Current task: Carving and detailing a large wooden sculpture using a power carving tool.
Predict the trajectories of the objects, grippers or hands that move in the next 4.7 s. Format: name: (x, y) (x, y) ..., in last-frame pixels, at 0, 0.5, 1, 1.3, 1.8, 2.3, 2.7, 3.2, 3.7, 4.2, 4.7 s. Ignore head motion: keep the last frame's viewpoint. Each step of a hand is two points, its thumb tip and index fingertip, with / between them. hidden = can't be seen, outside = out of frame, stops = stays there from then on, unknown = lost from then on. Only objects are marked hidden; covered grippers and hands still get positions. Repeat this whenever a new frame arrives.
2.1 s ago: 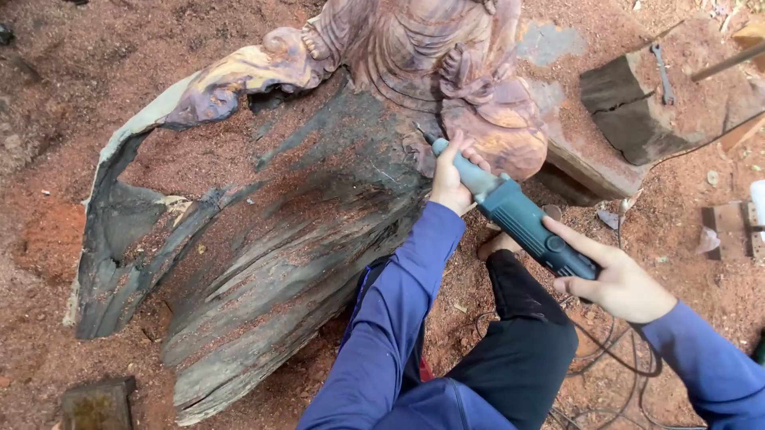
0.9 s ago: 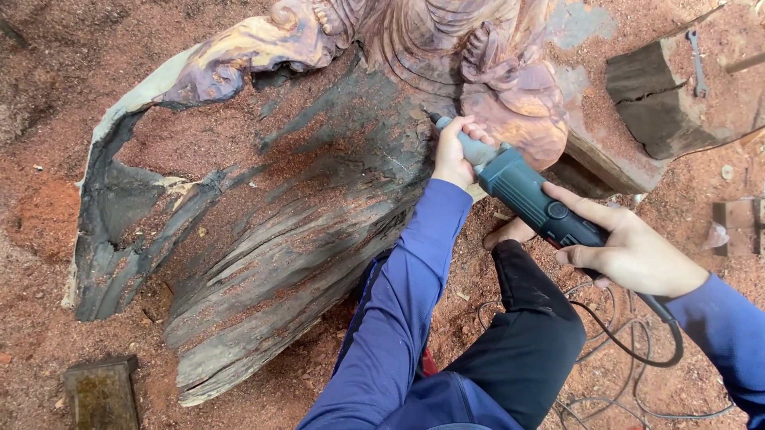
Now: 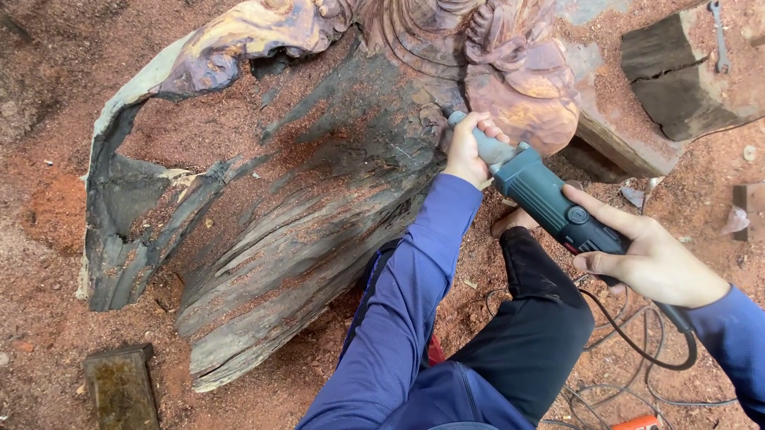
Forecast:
teal and grey power carving grinder: (527, 180) (542, 194) (507, 170) (510, 172) (519, 181) (528, 190) (534, 192) (537, 186) (540, 181) (549, 195) (550, 200)
left hand: (489, 114)/(478, 127) (506, 121)/(501, 130) (473, 98)/(491, 100) (474, 102)/(491, 100) (484, 110)/(487, 108) (490, 118)/(496, 116) (495, 122)/(500, 119) (483, 103)/(498, 104) (495, 113)/(486, 127) (504, 125)/(494, 137) (509, 130)/(498, 140)
right hand: (577, 263)/(562, 189) (594, 286)/(582, 208) (552, 248)/(535, 179) (553, 251)/(537, 180) (566, 262)/(551, 191) (574, 272)/(561, 201) (582, 275)/(571, 203) (598, 269)/(577, 198) (593, 262)/(577, 186) (603, 274)/(586, 201) (599, 279)/(590, 210)

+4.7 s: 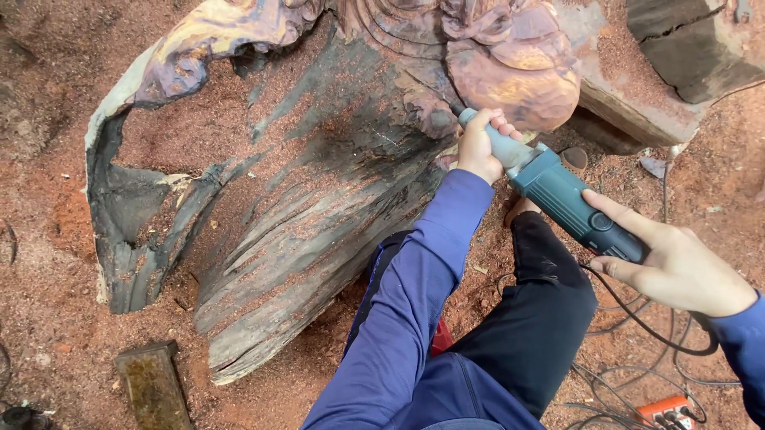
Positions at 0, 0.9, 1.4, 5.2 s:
teal and grey power carving grinder: (546, 182) (550, 198) (546, 204) (564, 290)
left hand: (501, 110)/(491, 121) (509, 124)/(501, 133) (508, 131)/(502, 135) (585, 209)/(591, 203)
right hand: (599, 264)/(588, 190) (593, 278)/(588, 211) (582, 284)/(581, 221) unknown

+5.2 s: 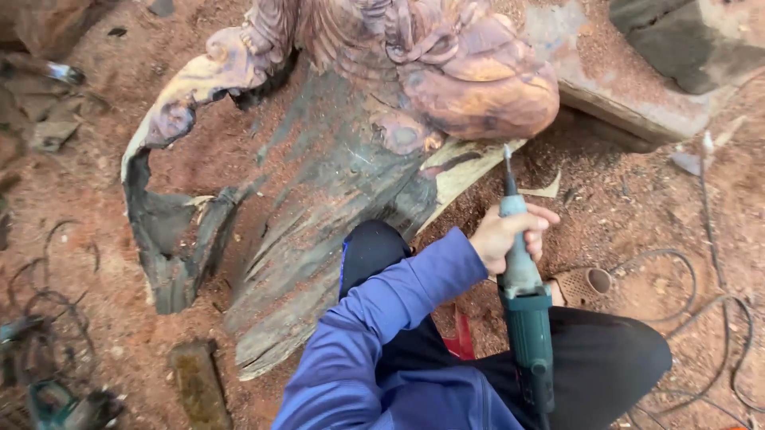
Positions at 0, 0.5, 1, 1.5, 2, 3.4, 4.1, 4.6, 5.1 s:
teal and grey power carving grinder: (526, 308) (521, 261) (504, 203) (487, 183) (498, 201) (503, 234) (504, 243) (461, 286) (430, 245)
left hand: (546, 227)/(554, 220) (508, 165)/(496, 172) (461, 122)/(457, 126) (450, 116)/(444, 128) (465, 130)/(456, 137) (483, 153)/(480, 163) (489, 168)/(486, 179) (476, 208)/(468, 206) (421, 172)/(411, 169)

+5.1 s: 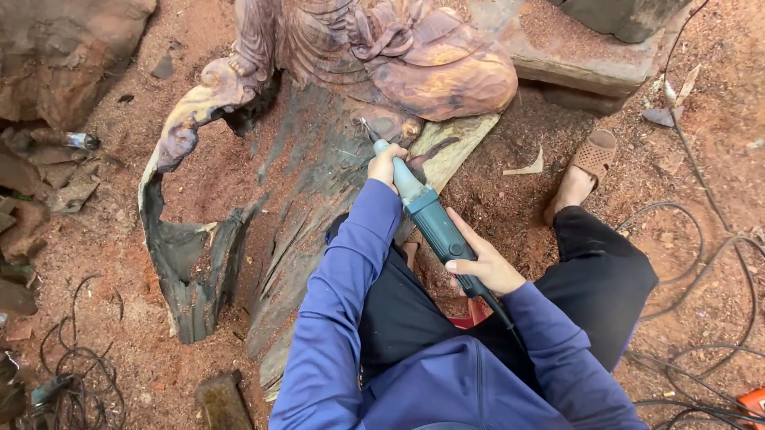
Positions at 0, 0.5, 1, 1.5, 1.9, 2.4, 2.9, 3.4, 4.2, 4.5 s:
teal and grey power carving grinder: (427, 213) (447, 210) (453, 210) (453, 206) (453, 200) (452, 199) (433, 220) (436, 221) (434, 216) (440, 225)
left hand: (408, 152)/(400, 156) (436, 147)/(420, 151) (450, 148)/(429, 151) (444, 146)/(429, 148) (435, 140)/(421, 145) (427, 138)/(415, 143) (419, 162)/(414, 169) (426, 157)/(412, 163) (418, 158)/(408, 164) (432, 165)/(419, 163)
right hand: (446, 273)/(448, 214) (459, 264)/(465, 211) (465, 264)/(473, 211) (468, 261)/(474, 206) (470, 254)/(473, 197) (472, 252)/(472, 195) (440, 267)/(450, 218) (445, 269)/(453, 222) (442, 266)/(450, 218) (446, 271)/(456, 227)

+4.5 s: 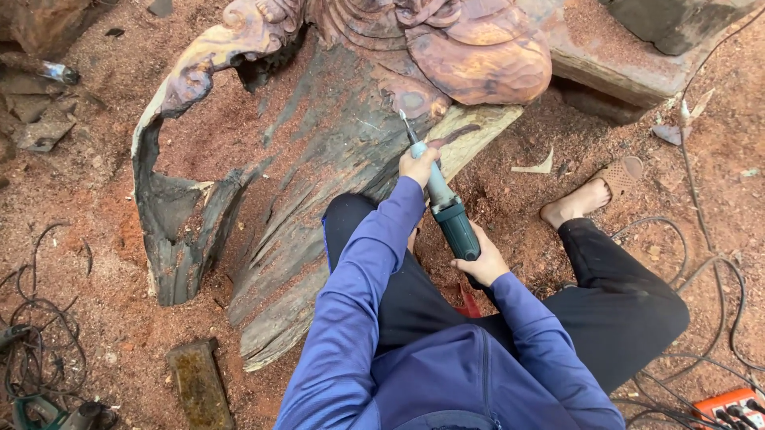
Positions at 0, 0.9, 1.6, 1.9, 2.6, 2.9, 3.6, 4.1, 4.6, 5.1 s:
teal and grey power carving grinder: (449, 215) (445, 220) (452, 219) (449, 218) (432, 224) (431, 226) (429, 225) (426, 226) (429, 222) (432, 220)
right hand: (450, 262)/(464, 219) (442, 264)/(458, 223) (443, 265)/(458, 226) (443, 264)/(459, 224) (424, 285)/(422, 258) (422, 280)/(419, 266) (418, 281)/(416, 266) (418, 282)/(416, 267) (420, 279)/(419, 265) (425, 277)/(422, 263)

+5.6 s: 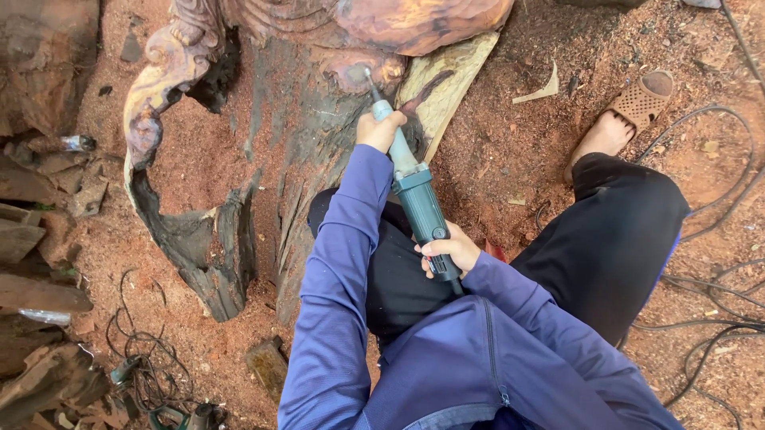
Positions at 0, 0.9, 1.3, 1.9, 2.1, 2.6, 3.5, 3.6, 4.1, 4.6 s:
teal and grey power carving grinder: (414, 190) (417, 183) (421, 177) (422, 180) (415, 178) (423, 184) (418, 179) (419, 178) (419, 201) (403, 218)
left hand: (412, 119)/(397, 120) (405, 110)/(392, 114) (417, 107)/(402, 112) (419, 109)/(406, 114) (408, 110)/(398, 116) (421, 113)/(408, 116) (408, 109)/(397, 115) (414, 109)/(400, 115) (420, 119)/(415, 122) (395, 142)/(397, 141)
right hand: (423, 251)/(419, 236) (424, 241)/(423, 226) (426, 238)/(427, 224) (425, 240)/(427, 229) (422, 240)/(426, 226) (425, 244)/(427, 232) (423, 240)/(425, 224) (423, 238)/(426, 223) (421, 265)/(437, 230) outside

